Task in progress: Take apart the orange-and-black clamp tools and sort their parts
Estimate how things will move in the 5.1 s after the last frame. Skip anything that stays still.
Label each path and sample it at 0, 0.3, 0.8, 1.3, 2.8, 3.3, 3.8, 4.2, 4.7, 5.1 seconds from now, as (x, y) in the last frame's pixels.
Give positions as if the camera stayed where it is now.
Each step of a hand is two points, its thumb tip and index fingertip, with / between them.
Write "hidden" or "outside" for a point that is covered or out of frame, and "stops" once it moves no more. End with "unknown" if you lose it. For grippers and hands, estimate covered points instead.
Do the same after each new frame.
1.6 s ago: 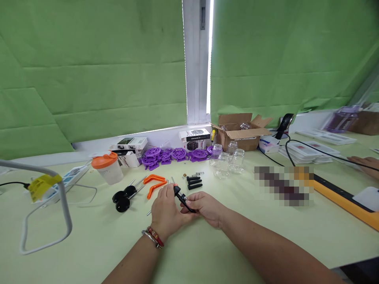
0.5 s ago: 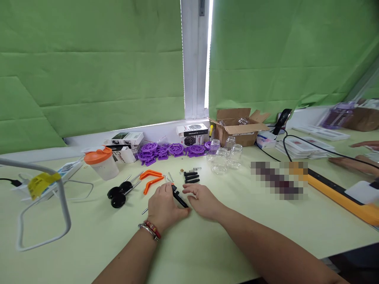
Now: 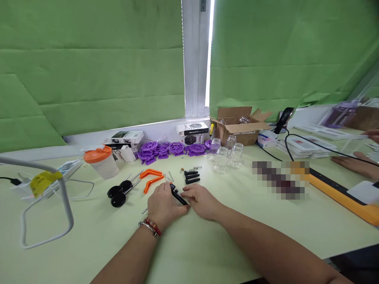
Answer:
black round clamp body with metal rod: (173, 188) (173, 188) (172, 189) (172, 189) (172, 190) (172, 192) (171, 194) (167, 194) (153, 195) (155, 194)
black plastic handle piece: (181, 199) (180, 199) (180, 200) (180, 200) (180, 203) (180, 207) (179, 208) (185, 200) (195, 190) (194, 191)
small metal pin: (185, 197) (185, 196) (184, 196) (184, 197) hidden (175, 185) (170, 176) stops
left hand: (186, 203)/(174, 188) (186, 204)/(173, 187) (186, 204)/(174, 189) (186, 205)/(174, 191) (187, 212)/(173, 194) (188, 217)/(173, 198) (189, 217)/(171, 195) (174, 202)/(165, 196) (173, 201)/(176, 187) (187, 203)/(189, 197)
right hand: (189, 197)/(179, 196) (188, 196)/(179, 197) (188, 198)/(178, 199) (188, 198)/(178, 199) (190, 198)/(187, 201) (183, 184)/(179, 185) (177, 180)/(176, 183) (187, 203)/(189, 204) (197, 192)/(194, 191) (197, 193)/(191, 191)

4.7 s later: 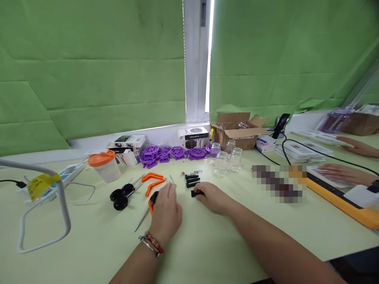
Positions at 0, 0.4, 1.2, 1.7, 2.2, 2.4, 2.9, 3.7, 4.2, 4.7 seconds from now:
left hand: (175, 204)/(178, 190) (188, 205)/(190, 200) (187, 200)/(187, 203) (184, 200)/(185, 203) (184, 200)/(185, 204) (184, 201)/(185, 204) (184, 201)/(185, 204) (183, 201)/(185, 205) (183, 201)/(185, 205) (186, 198)/(188, 201)
right hand: (198, 195)/(195, 194) (198, 196)/(192, 194) (200, 190)/(198, 189) (203, 215)/(199, 208) (200, 209)/(199, 209) (199, 210)/(200, 205) (202, 206)/(200, 203) (185, 171)/(186, 172) (185, 169)/(185, 172) (193, 196)/(187, 197)

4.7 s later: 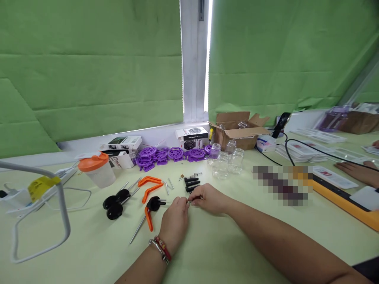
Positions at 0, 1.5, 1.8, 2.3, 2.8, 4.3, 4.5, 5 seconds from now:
black round clamp body with metal rod: (154, 204) (163, 203) (170, 204) (175, 213) (172, 215) (158, 198) (170, 179) (196, 195)
orange angled lever: (148, 218) (158, 227) (174, 199) (170, 213) (164, 214) (155, 217) (146, 209) (157, 198)
left hand: (186, 205)/(188, 208) (165, 208)/(160, 208) (172, 209)/(172, 206) (172, 217)/(178, 215) (172, 222)/(179, 218) (160, 206)/(154, 201) (153, 202)/(149, 195) (157, 195)/(153, 192)
right hand: (194, 202)/(188, 203) (174, 204)/(175, 212) (175, 208)/(180, 212) (176, 205)/(180, 209) (176, 200)/(183, 209) (161, 203)/(167, 208) (173, 184)/(177, 187) (198, 199)/(202, 204)

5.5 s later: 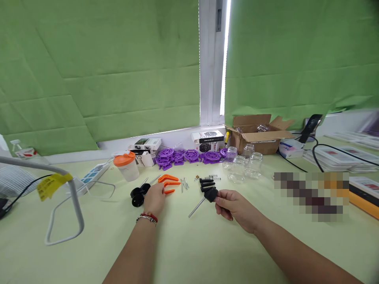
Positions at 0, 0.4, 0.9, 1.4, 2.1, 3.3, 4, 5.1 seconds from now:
black round clamp body with metal rod: (211, 194) (194, 211) (132, 231) (120, 216) (120, 216) (120, 216) (123, 214) (141, 216)
left hand: (162, 194)/(164, 195) (161, 190)/(167, 190) (125, 189)/(129, 186) (140, 185)/(142, 182) (168, 231)/(159, 207) (162, 226)/(157, 211) (127, 215)/(121, 203) (149, 218)/(144, 210)
right hand: (213, 198)/(216, 203) (200, 216)/(197, 217) (142, 228)/(141, 227) (148, 226)/(149, 217) (232, 214)/(233, 194) (235, 211)/(235, 196) (246, 200)/(252, 209) (266, 184)/(243, 181)

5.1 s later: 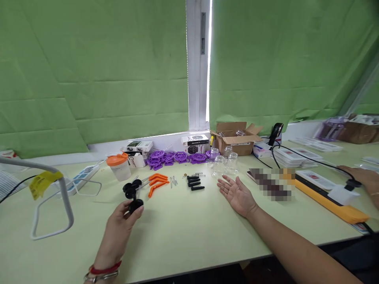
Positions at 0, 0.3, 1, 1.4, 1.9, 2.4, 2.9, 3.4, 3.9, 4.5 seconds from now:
black round clamp body with metal rod: (136, 206) (163, 191) (165, 187) (167, 188) (167, 188) (166, 191) (169, 195) stops
small metal fitting: hidden hidden hidden hidden hidden (187, 168) (192, 186) (193, 187) stops
left hand: (143, 206)/(138, 202) (173, 192)/(166, 189) (165, 193)/(168, 182) (167, 191)/(169, 182) (167, 191)/(169, 183) (172, 183)/(170, 180) (178, 199)/(176, 195) stops
right hand: (237, 176)/(222, 175) (222, 171)/(209, 173) (187, 173)/(185, 175) (186, 175)/(184, 174) (184, 176)/(182, 175) (186, 169)/(186, 173) (193, 183)/(195, 187) (193, 183)/(195, 186) (193, 184)/(194, 187) (192, 186)/(195, 190)

